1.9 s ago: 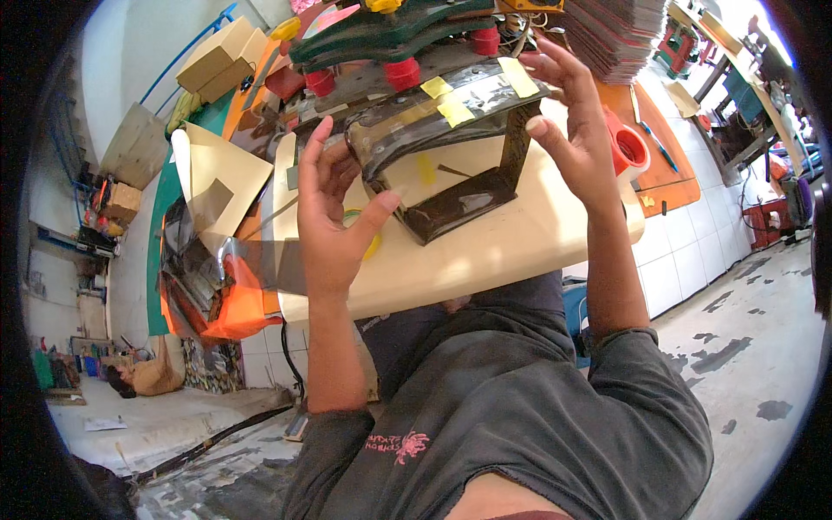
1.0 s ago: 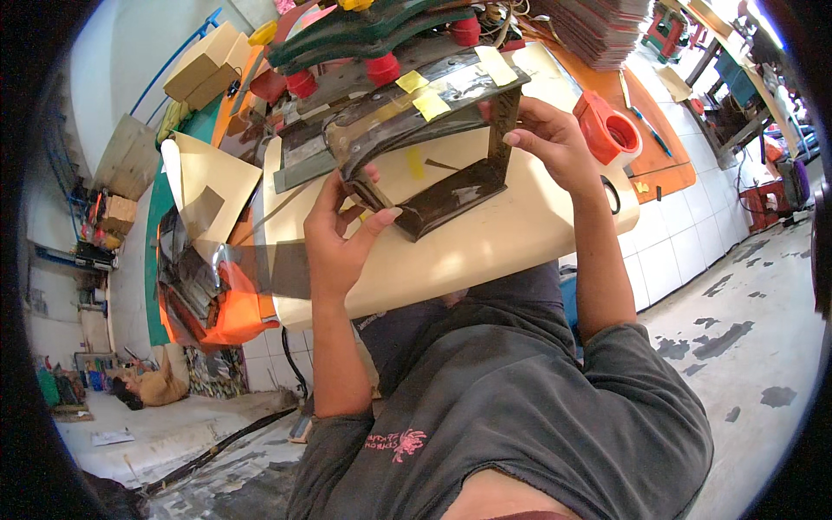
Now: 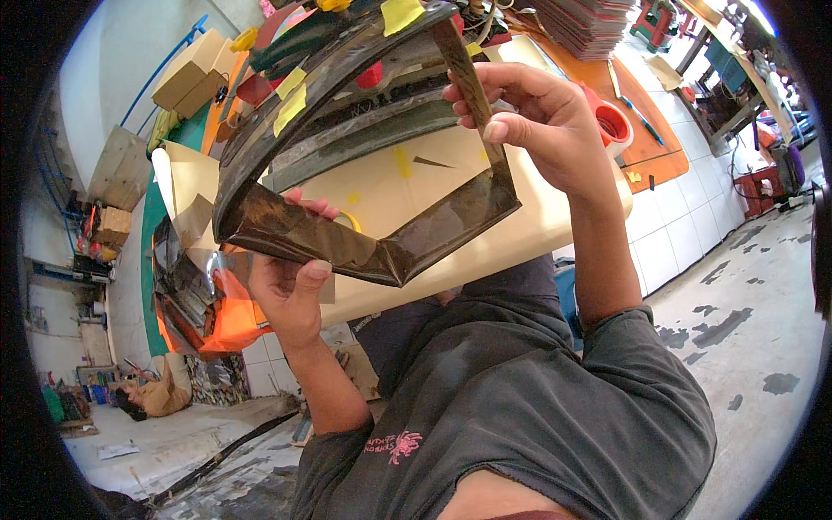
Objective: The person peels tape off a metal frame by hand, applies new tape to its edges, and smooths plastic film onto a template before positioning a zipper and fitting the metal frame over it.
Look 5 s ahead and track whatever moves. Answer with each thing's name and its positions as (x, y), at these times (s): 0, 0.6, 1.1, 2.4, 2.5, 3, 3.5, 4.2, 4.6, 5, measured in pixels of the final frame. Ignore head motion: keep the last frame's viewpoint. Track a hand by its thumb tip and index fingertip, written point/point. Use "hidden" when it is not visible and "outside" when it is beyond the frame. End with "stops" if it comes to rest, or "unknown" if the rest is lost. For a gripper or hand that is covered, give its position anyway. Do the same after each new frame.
dark rectangular metal frame with tape: (370, 149) (368, 148) (378, 157) (430, 214) (427, 208) (417, 172) (416, 127) (404, 123) (421, 127) (429, 149)
left hand: (325, 262)/(290, 195) (331, 270)/(282, 199) (343, 270)/(302, 212) (338, 242)/(361, 221) (345, 241)/(356, 218) (326, 234)/(336, 193) (363, 257)/(353, 190) (387, 259)/(366, 197) (392, 251)/(361, 196) (381, 258)/(337, 203)
right hand: (482, 130)/(461, 73) (489, 133)/(466, 78) (492, 151)/(472, 95) (487, 129)/(477, 134) (484, 128)/(472, 133) (492, 110)/(492, 103) (526, 90)/(528, 76) (523, 88)/(523, 73) (532, 111)/(536, 105) (497, 160)/(486, 141)

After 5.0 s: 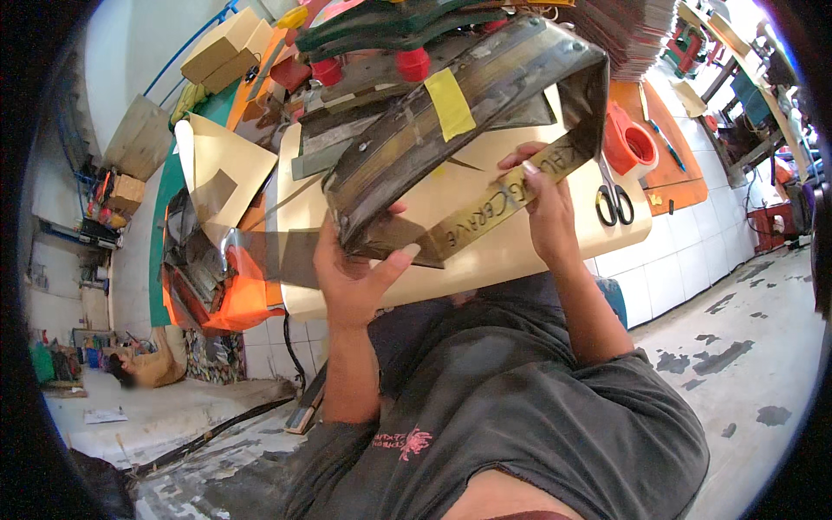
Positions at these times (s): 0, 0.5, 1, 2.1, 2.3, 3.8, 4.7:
dark rectangular metal frame with tape: (465, 149) (444, 165) (436, 171) (454, 194) (459, 194) (466, 226) (465, 211)
left hand: (408, 252)/(369, 192) (381, 242)/(347, 183) (372, 232)/(349, 181) (380, 271)/(335, 191) (381, 274)/(330, 187) (393, 290)/(349, 215) (394, 283)/(367, 241)
right hand: (528, 168)/(519, 149) (495, 196)/(475, 215) (487, 226)/(471, 238) (568, 231)/(543, 119) (570, 231)/(548, 124) (583, 261)/(554, 149) (552, 277)/(559, 208)

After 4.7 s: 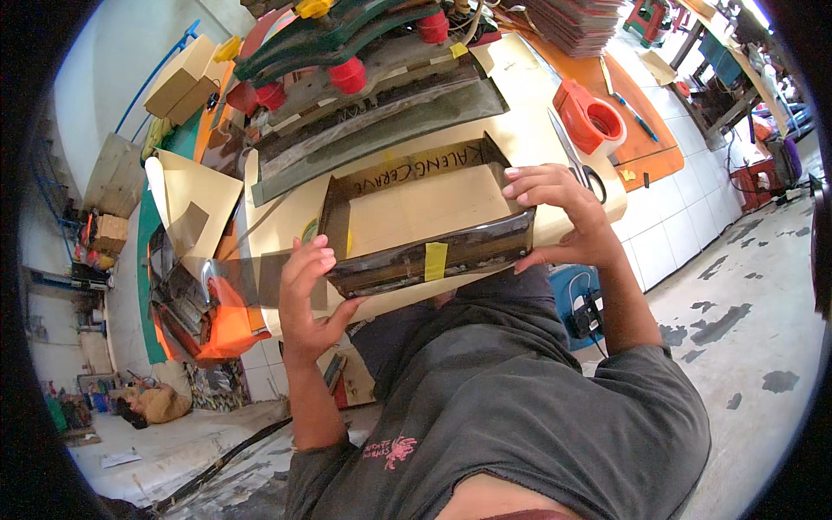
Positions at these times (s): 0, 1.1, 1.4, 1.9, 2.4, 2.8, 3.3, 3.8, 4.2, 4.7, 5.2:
dark rectangular metal frame with tape: (425, 216) (421, 187) stops
yellow tape roll: (320, 237) (320, 237) (320, 237) (320, 237) (312, 244) (261, 252) (268, 253) stops
left hand: (365, 297)/(329, 260) (374, 257)/(352, 236) (386, 256)/(372, 236) (389, 271)/(363, 230) (323, 266)/(316, 262) (272, 265)/(263, 264) (348, 245)/(339, 235) (491, 203)/(495, 184) (497, 203)/(500, 190) stops
right hand: (523, 272)/(520, 201) (504, 220)/(506, 158) (508, 213)/(510, 154) (507, 215)/(509, 158) (507, 230)/(510, 157) (511, 224)/(513, 163) (518, 191)/(521, 194) (506, 167)/(513, 188) (502, 168)/(510, 188) (503, 170)/(517, 181) (505, 166)/(512, 177)

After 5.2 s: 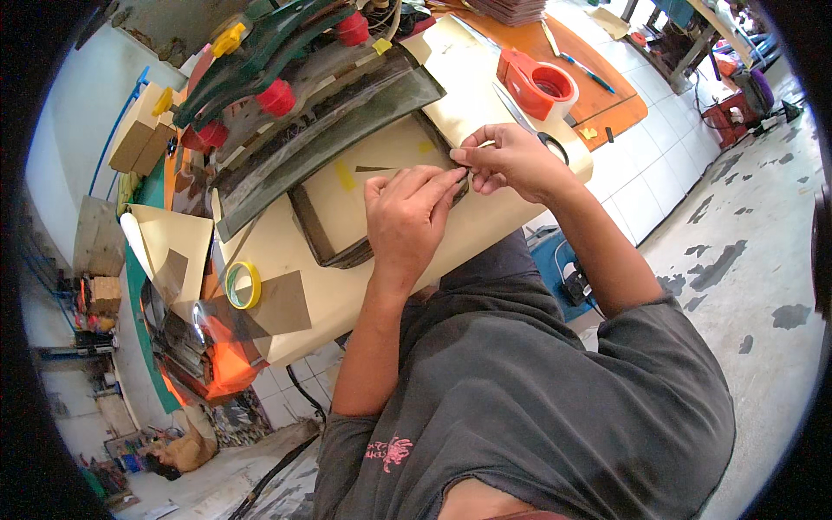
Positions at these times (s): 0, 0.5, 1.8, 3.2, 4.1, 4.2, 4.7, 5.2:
left hand: (455, 189)/(457, 172) (459, 194)/(458, 174) (456, 194)/(457, 183) (445, 191)/(438, 174) (444, 191)/(443, 170) (444, 192)/(444, 171) (453, 191)/(454, 168) (460, 185)/(449, 185)
right hand: (454, 151)/(465, 160) (455, 158)/(470, 171) (454, 162)/(486, 167) (462, 162)/(475, 182) (471, 159)/(474, 183) (470, 161)/(474, 184) stops

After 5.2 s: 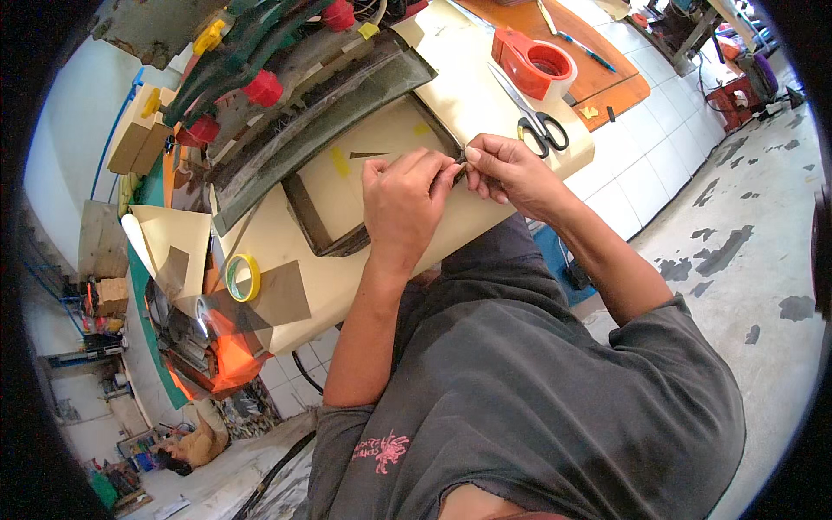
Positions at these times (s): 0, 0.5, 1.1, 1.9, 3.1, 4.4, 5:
left hand: (455, 167)/(445, 168) (454, 167)/(444, 169) (455, 170)/(444, 175) (455, 170)/(442, 172) (451, 173)/(449, 135) stops
right hand: (468, 149)/(468, 170) (466, 149)/(468, 170) (485, 145)/(477, 127) (470, 152)/(466, 137) (458, 136)/(464, 144) (481, 145)/(469, 135) (485, 173)/(469, 150)

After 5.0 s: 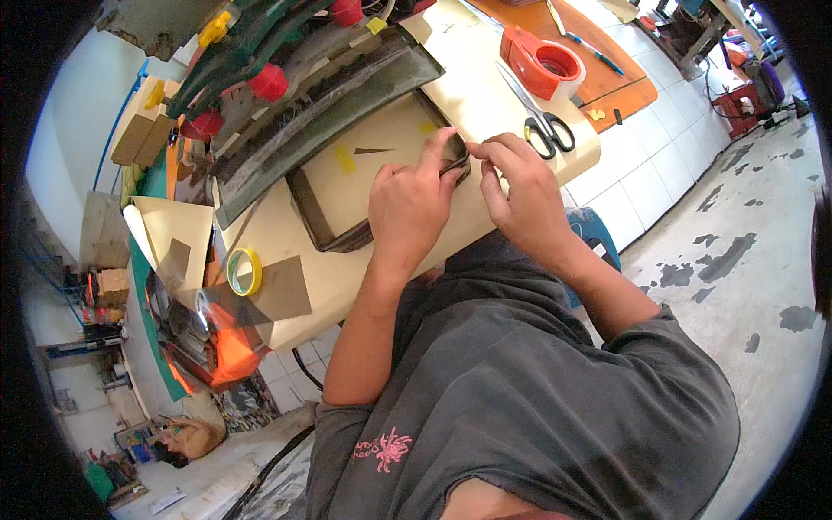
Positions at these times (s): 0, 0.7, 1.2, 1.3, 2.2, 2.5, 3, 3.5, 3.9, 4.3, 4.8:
left hand: (458, 174)/(456, 133) (448, 178)/(465, 153) (447, 176)/(464, 151) (445, 179)/(463, 153) (449, 178)/(462, 168) (451, 184)/(460, 168) (476, 154)/(461, 154) (472, 152)/(453, 159) stops
right hand: (491, 173)/(476, 148) (442, 121)/(461, 140) (443, 118)/(461, 138) (444, 117)/(457, 137) (448, 115)/(456, 135) (450, 118)/(457, 136) (459, 114)/(463, 134) (452, 113)/(454, 132) (451, 115)/(454, 136) (451, 117)/(457, 125) (524, 53)/(546, 52)

